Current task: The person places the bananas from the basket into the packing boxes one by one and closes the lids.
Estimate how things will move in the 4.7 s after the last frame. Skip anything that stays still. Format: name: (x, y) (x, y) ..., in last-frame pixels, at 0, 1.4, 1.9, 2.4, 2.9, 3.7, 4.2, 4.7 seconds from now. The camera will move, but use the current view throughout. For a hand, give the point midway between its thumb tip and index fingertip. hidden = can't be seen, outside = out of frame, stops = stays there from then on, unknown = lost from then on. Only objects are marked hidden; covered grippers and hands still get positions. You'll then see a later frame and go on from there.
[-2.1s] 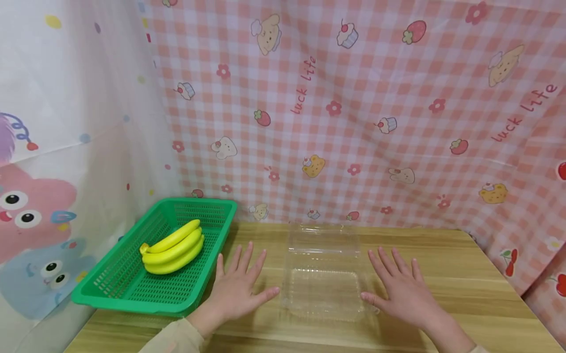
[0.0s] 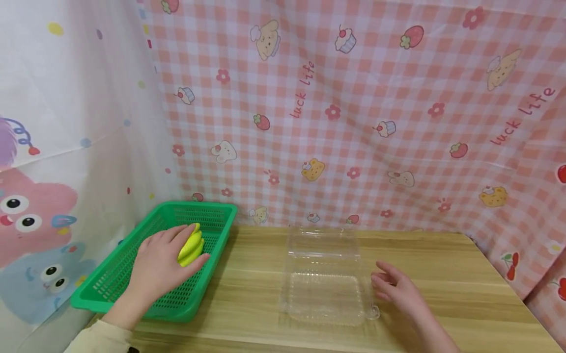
bunch of yellow bananas: (187, 249) (187, 249) (187, 249) (187, 249) (187, 249) (175, 250) stops
left hand: (205, 238) (199, 208) (197, 210) (199, 215) (201, 221) (201, 229) (200, 235) (199, 230)

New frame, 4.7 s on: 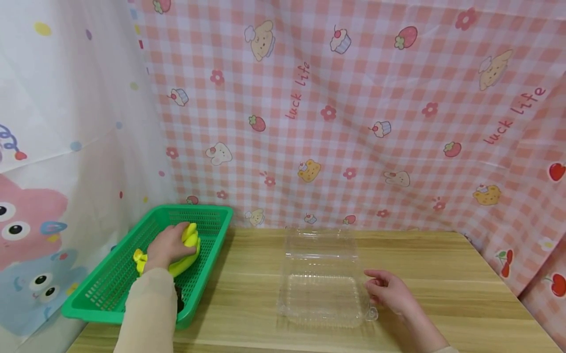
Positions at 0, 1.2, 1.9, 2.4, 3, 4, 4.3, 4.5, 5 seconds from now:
bunch of yellow bananas: (170, 252) (173, 235) (186, 222) (204, 218) (242, 221) (303, 258) (316, 265) (320, 268) (323, 275)
left hand: (195, 234) (196, 216) (209, 206) (226, 204) (262, 213) (323, 252) (336, 260) (341, 265) (346, 270)

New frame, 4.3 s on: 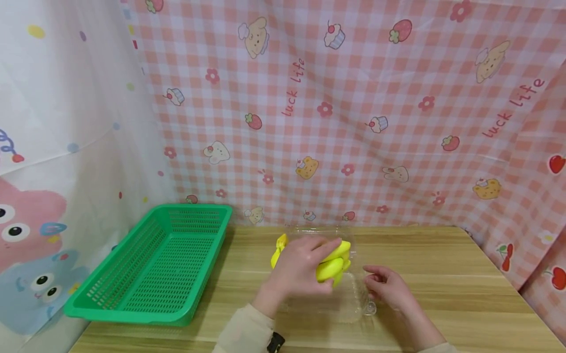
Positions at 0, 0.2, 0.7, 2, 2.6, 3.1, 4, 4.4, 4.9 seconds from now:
bunch of yellow bananas: (313, 262) (317, 265) (321, 272) (323, 280) stops
left hand: (333, 257) (338, 261) (343, 266) (345, 272) (345, 272) (345, 270) (327, 263) (303, 250) (282, 243)
right hand: (360, 269) (360, 270) (359, 269) (359, 270) (359, 270) (360, 270) (360, 270) (364, 267) (365, 254)

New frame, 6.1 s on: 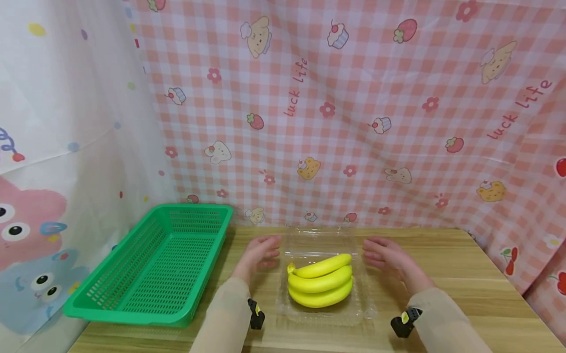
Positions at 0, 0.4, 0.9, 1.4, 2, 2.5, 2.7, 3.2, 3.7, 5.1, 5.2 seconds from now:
clear plastic clamshell box: (323, 276) (322, 276) (322, 272) (322, 264) (323, 265) (322, 268) (322, 269) (322, 273) (323, 278) (323, 285) (323, 285)
left hand: (277, 235) (282, 233) (282, 229) (283, 223) (282, 225) (280, 230) (280, 232) (279, 238) (278, 246) (278, 271) (278, 272)
right hand: (362, 239) (356, 236) (355, 232) (355, 226) (356, 225) (359, 231) (359, 233) (360, 241) (362, 248) (366, 274) (366, 275)

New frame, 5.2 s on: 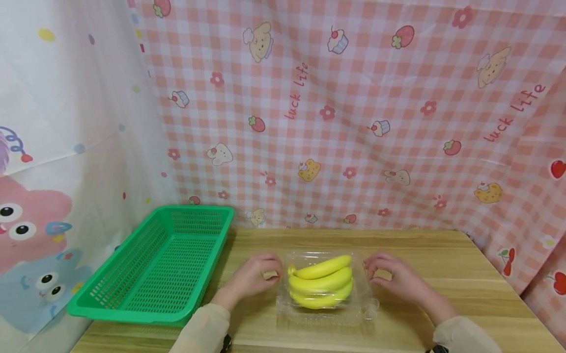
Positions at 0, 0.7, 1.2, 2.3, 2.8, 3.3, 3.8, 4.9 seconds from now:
left hand: (279, 272) (279, 274) (279, 276) (277, 285) (280, 290) (281, 292) (281, 294) (281, 297)
right hand: (366, 275) (366, 277) (364, 279) (370, 287) (368, 290) (365, 292) (365, 295) (364, 298)

